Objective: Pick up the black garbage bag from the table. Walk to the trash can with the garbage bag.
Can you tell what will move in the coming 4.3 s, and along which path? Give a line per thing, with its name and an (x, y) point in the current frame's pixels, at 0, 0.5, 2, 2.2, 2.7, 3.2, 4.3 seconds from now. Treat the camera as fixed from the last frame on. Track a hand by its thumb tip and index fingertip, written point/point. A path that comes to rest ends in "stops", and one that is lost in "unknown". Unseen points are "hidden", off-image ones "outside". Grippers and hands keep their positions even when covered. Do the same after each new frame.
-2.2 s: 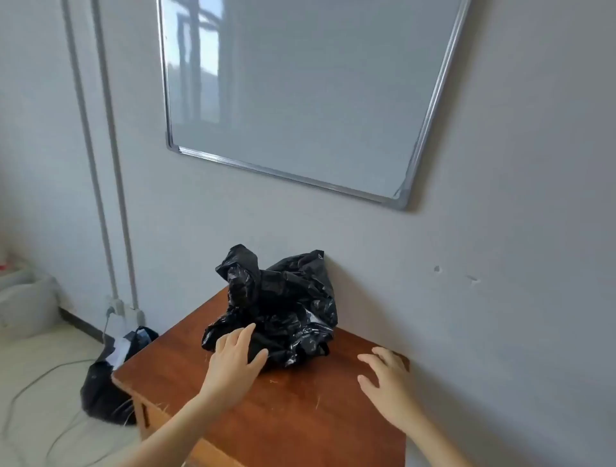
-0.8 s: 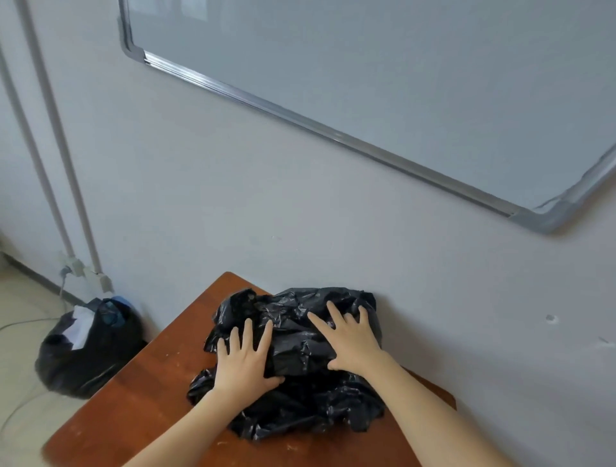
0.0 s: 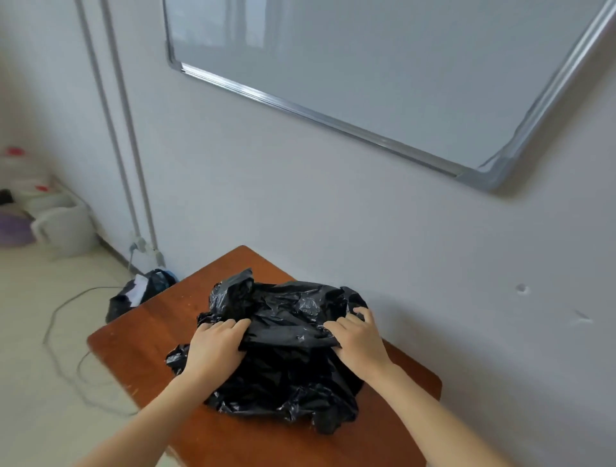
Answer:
black garbage bag: (281, 349) outside hidden hidden hidden hidden outside
left hand: (245, 339)/(249, 309) outside unknown
right hand: (335, 364)/(326, 340) (146, 434)/(139, 418) unknown

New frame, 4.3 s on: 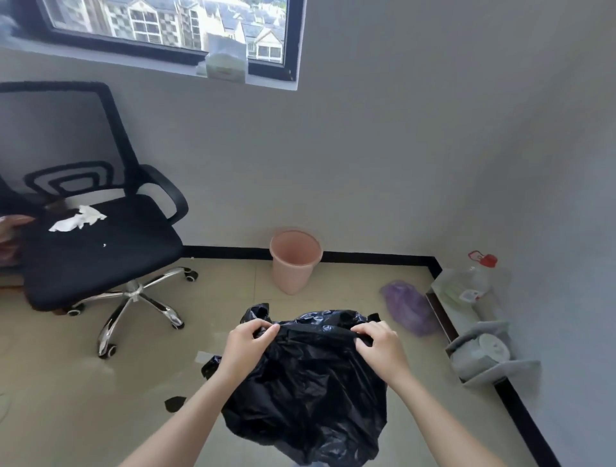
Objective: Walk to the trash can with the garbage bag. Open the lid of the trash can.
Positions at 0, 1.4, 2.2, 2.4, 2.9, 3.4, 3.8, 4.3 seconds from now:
black garbage bag: (306, 383) (309, 285) (299, 311) (296, 304) stops
left hand: (278, 325)/(278, 337) (294, 257)/(294, 261) (296, 295)/(290, 294) (296, 271)/(295, 277) (292, 264)/(293, 266) (268, 263)/(259, 261) (276, 267)/(268, 258) (275, 266)/(268, 257)
right hand: (357, 338)/(350, 332) (333, 261)/(328, 260) (317, 295)/(314, 289) (323, 279)/(323, 274) (322, 269)/(319, 264) (295, 281)/(294, 271) (295, 277)/(296, 269) (298, 262)/(299, 256)

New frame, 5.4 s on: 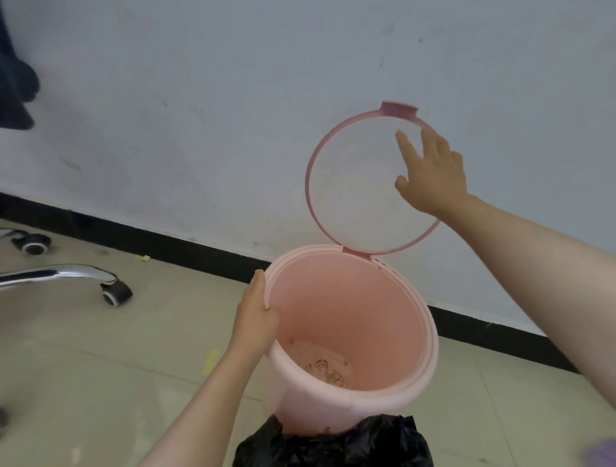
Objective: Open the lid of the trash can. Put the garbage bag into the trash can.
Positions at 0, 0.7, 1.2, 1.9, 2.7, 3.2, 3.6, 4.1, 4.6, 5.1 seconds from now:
black garbage bag: (337, 447) (337, 447) (337, 447) outside outside (432, 300) (395, 328) (393, 334) (367, 364) (356, 380)
pink trash can: (345, 337) (373, 405) stops
left hand: (267, 307)/(258, 264) (296, 300)/(292, 272) outside outside (564, 276)/(605, 277) (407, 208)/(434, 212) (404, 339)/(384, 302) (392, 347)/(389, 318) (377, 323)/(342, 305) (332, 327)/(332, 305)
right hand: (400, 174)/(404, 128) (435, 327)/(440, 287) outside/(426, 448) outside/(425, 456) outside (444, 297)/(469, 239) (414, 334)/(412, 300) (443, 331)/(449, 299) (395, 320)/(395, 334) (365, 340)/(368, 346)

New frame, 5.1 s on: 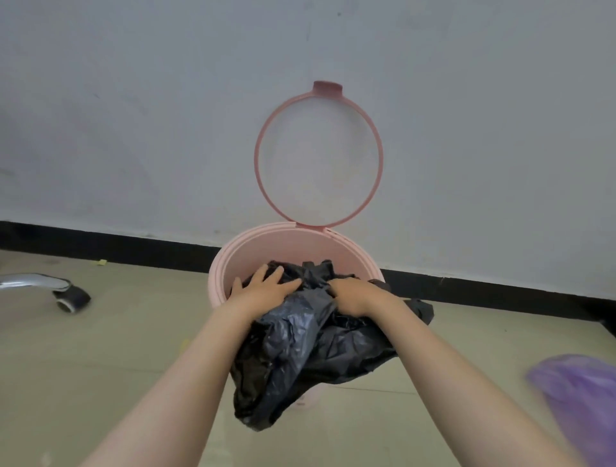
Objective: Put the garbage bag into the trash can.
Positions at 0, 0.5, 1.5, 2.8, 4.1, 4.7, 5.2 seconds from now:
black garbage bag: (313, 332) (308, 318) (295, 298) (290, 293) (285, 307) (292, 312) (280, 312)
left hand: (289, 291)/(289, 273) (296, 226)/(296, 232) (267, 245)/(246, 209) (214, 264)/(206, 232) (208, 413)/(237, 384) (314, 345)/(283, 298) (313, 355)/(276, 306)
right hand: (322, 299)/(326, 305) (355, 253)/(343, 247) (350, 250)/(353, 270) (357, 288)/(369, 276) (407, 315)/(394, 326) (397, 346)/(386, 346) (339, 315)/(342, 290)

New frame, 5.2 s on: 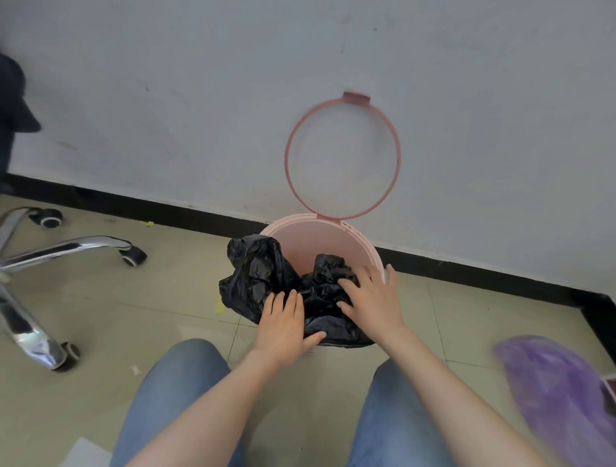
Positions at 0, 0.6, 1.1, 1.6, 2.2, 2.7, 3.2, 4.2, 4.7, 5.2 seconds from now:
black garbage bag: (300, 294) (313, 287) (311, 291) (308, 286) (304, 288) (312, 285) (306, 307) (298, 308) (293, 301) (300, 289)
left hand: (323, 330)/(298, 289) (323, 331)/(298, 289) (323, 331)/(299, 290) (323, 332)/(298, 290) (285, 274)/(264, 244) (276, 274)/(268, 261) (255, 277)/(231, 248) (252, 284)/(256, 268) (243, 241)/(246, 246) (250, 223)/(253, 226)
right hand: (344, 305)/(349, 286) (411, 276)/(405, 278) (375, 312)/(374, 293) (378, 285)/(387, 288) (363, 295)/(378, 263) (359, 287)/(373, 253) (356, 296)/(363, 260) (358, 259)/(350, 255) (360, 244)/(353, 245) (353, 234)/(350, 242)

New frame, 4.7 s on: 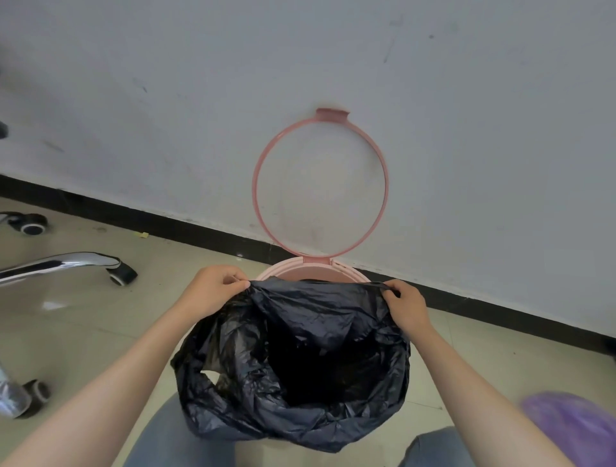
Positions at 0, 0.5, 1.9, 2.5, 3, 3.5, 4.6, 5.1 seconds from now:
black garbage bag: (303, 361) (312, 341) (306, 354) (304, 337) (304, 364) (296, 368) (305, 368) (302, 361)
left hand: (248, 283)/(251, 290) (257, 256)/(260, 261) (223, 358)/(239, 310) (209, 309)/(198, 290) (242, 313)/(241, 290) (235, 322)/(243, 297) (290, 385)/(289, 333) (263, 404)/(247, 358)
right hand: (386, 290)/(377, 289) (375, 273)/(371, 281) (380, 349)/(381, 307) (376, 344)/(378, 299) (373, 368)/(371, 313) (326, 296)/(332, 268) (333, 373)/(316, 338) (343, 366)/(337, 331)

